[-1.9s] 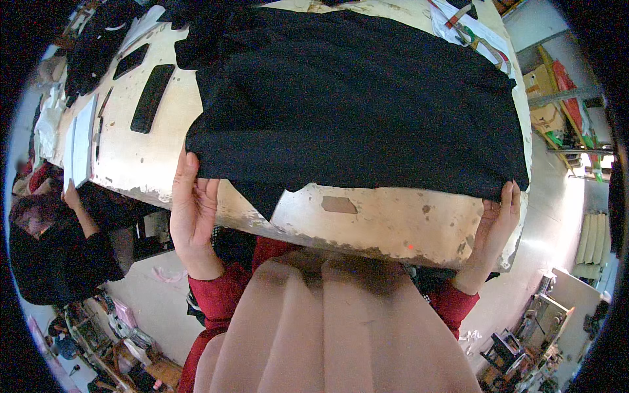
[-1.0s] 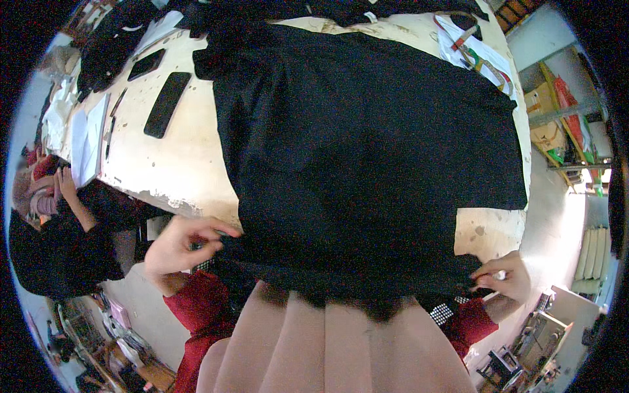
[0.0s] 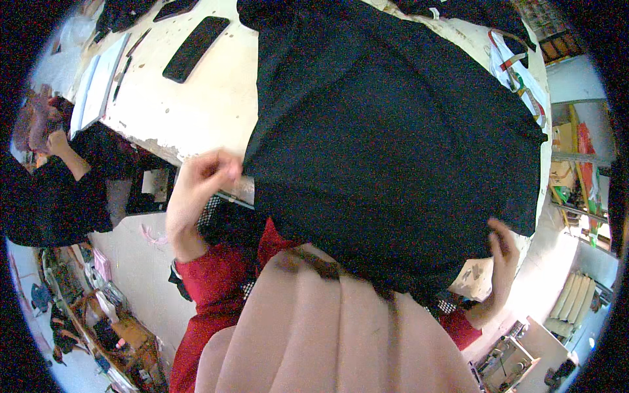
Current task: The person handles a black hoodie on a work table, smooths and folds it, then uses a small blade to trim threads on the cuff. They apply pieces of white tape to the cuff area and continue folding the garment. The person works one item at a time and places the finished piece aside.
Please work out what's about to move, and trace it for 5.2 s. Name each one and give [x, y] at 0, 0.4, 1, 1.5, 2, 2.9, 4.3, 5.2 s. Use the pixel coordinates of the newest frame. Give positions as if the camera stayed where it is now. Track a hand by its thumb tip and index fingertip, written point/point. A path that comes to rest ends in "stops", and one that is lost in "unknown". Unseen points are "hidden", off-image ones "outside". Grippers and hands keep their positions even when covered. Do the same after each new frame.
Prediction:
black hoodie with white flower print: [383, 152] [376, 161] [386, 163] [387, 158] [425, 129] [413, 153] [277, 200] hidden
left hand: [240, 168]/[240, 173] [223, 155]/[227, 152] [221, 141]/[223, 149] [243, 239]/[239, 229] outside [192, 163]/[223, 154] [202, 250]/[206, 218] outside
right hand: [490, 236]/[492, 223] [494, 234]/[491, 229] [497, 224]/[497, 224] [449, 284]/[458, 272] [581, 115]/[558, 79] [471, 213]/[476, 189] [311, 259]/[296, 249] [511, 110]/[521, 105]

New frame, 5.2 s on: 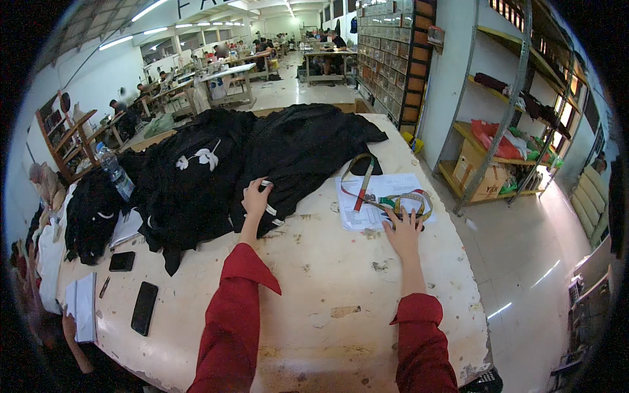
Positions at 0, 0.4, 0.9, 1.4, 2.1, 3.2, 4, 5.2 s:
black hoodie with white flower print: [300, 152] [280, 144] [275, 222] [220, 255] [288, 322] [297, 330] [303, 330] [268, 333]
left hand: [272, 184]/[263, 180] [218, 104]/[214, 108] [235, 293]/[225, 265] [144, 239]/[138, 217] [236, 383]/[230, 376] [258, 310]/[250, 298] [265, 323]/[256, 309] [269, 324]/[258, 308]
right hand: [382, 224]/[388, 209] [363, 217]/[379, 192] [298, 228]/[297, 228] [353, 173]/[344, 148] [391, 336]/[390, 322] [335, 294]/[336, 276] [341, 259]/[339, 242] outside/[238, 380]

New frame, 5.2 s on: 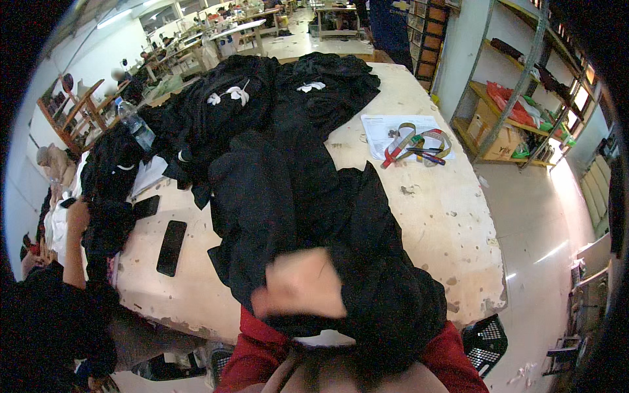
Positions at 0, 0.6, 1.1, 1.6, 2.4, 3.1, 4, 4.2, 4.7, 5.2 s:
black hoodie with white flower print: [319, 236] [312, 258] [357, 248] [364, 244] [331, 233] [346, 270] [351, 89] [343, 172] [342, 256] [347, 261]
left hand: [306, 249]/[296, 234] [231, 234]/[216, 220] [335, 267]/[335, 238] [321, 247]/[341, 215] [269, 164]/[270, 160] [250, 339]/[258, 308] [183, 96]/[182, 62] [192, 190]/[201, 170] [232, 323]/[254, 315] [302, 283]/[298, 264]
right hand: [268, 312]/[284, 294] [283, 344]/[262, 324] [407, 169]/[395, 163] [372, 174]/[349, 164] [507, 248]/[525, 228] [481, 290]/[482, 274] [518, 108]/[504, 70] [496, 223]/[476, 193] [465, 310]/[450, 303] [401, 287]/[411, 263]

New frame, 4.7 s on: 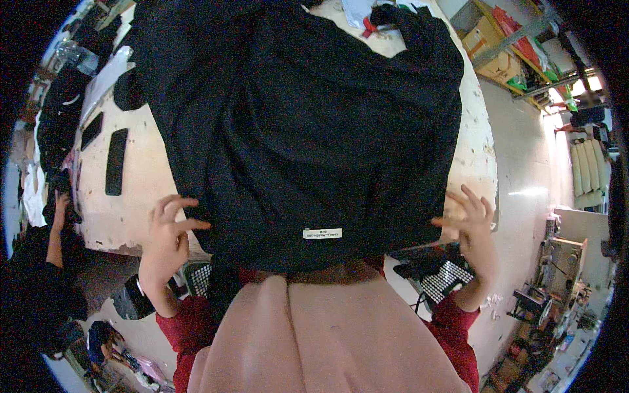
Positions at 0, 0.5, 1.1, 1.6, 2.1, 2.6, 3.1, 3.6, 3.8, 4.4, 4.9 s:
black hoodie with white flower print: [305, 133] [314, 140] [330, 149] [318, 162] [306, 163] [302, 172] [300, 161] [299, 132] [296, 133] [279, 144] [279, 138]
left hand: [179, 233]/[203, 218] [257, 171]/[252, 147] [242, 192]/[249, 177] [255, 198]/[255, 174] [249, 206]/[246, 175] [167, 221]/[169, 209] [205, 234]/[211, 220] [199, 176]/[197, 187] [193, 178]/[192, 191] [170, 178]/[193, 192] [166, 179]/[195, 189]
right hand: [458, 225]/[441, 212] [382, 180]/[396, 152] [445, 214]/[440, 215] [427, 217]/[446, 208] [363, 208]/[375, 171] [453, 203]/[446, 193] [428, 220]/[419, 210] [422, 174]/[427, 173] [428, 174]/[428, 176] [435, 170]/[435, 170] [434, 171]/[435, 171]

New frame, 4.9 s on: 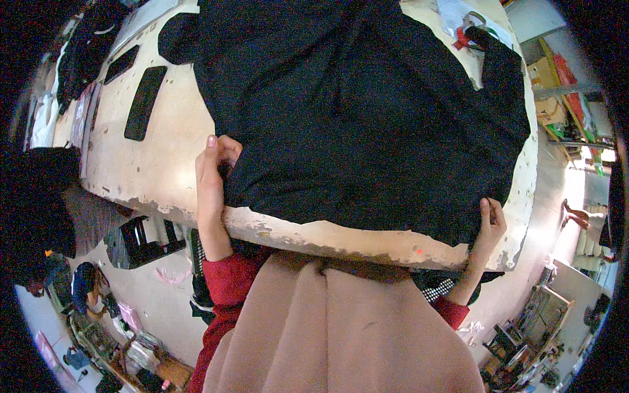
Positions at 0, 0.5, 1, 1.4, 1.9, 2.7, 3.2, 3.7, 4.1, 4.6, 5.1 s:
black hoodie with white flower print: [354, 123] [380, 128] [361, 122] [369, 88] [378, 90] [386, 120] [403, 89] [360, 105] [368, 112] [371, 187] [360, 188]
left hand: [209, 135]/[239, 153] [245, 144]/[245, 142] [148, 107]/[171, 94] [293, 150]/[279, 114] [326, 166]/[316, 140] [351, 233]/[359, 225] [353, 321]/[226, 162] [298, 317]/[303, 311] [312, 324]/[320, 315] [76, 233]/[73, 227] [196, 76]/[195, 69]
right hand: [482, 200]/[481, 200] [482, 199]/[480, 198] [407, 264]/[393, 245] [372, 199]/[363, 183] [380, 131]/[375, 113] [521, 104]/[515, 95] [407, 159]/[404, 146] [515, 151]/[507, 135] [229, 81]/[215, 76] [487, 262]/[492, 240] [493, 201]/[491, 189]

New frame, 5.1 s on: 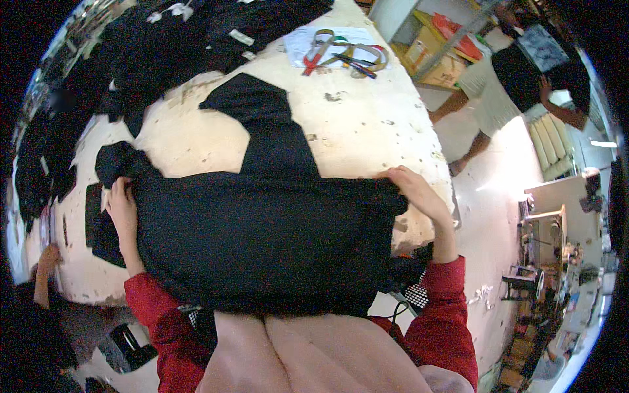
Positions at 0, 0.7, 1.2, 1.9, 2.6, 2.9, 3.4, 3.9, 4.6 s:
black hoodie with white flower print: [265, 231] [269, 226] [264, 222] [262, 213] [282, 227] [271, 232] [257, 238] [293, 234] [243, 163]
left hand: [126, 187]/[124, 181] [119, 190]/[118, 182] [117, 188]/[117, 185] [96, 196]/[98, 188] [94, 215]/[94, 203] [94, 218]/[94, 206] [122, 240]/[114, 230] [149, 220]/[149, 204] [132, 261]/[128, 251]
right hand: [388, 183]/[385, 175] [394, 163]/[396, 171] [381, 172]/[388, 168] [426, 154]/[427, 145] [462, 167]/[462, 161] [461, 162]/[456, 150] [447, 145]/[447, 139] [445, 115]/[439, 108] [421, 184]/[418, 178]

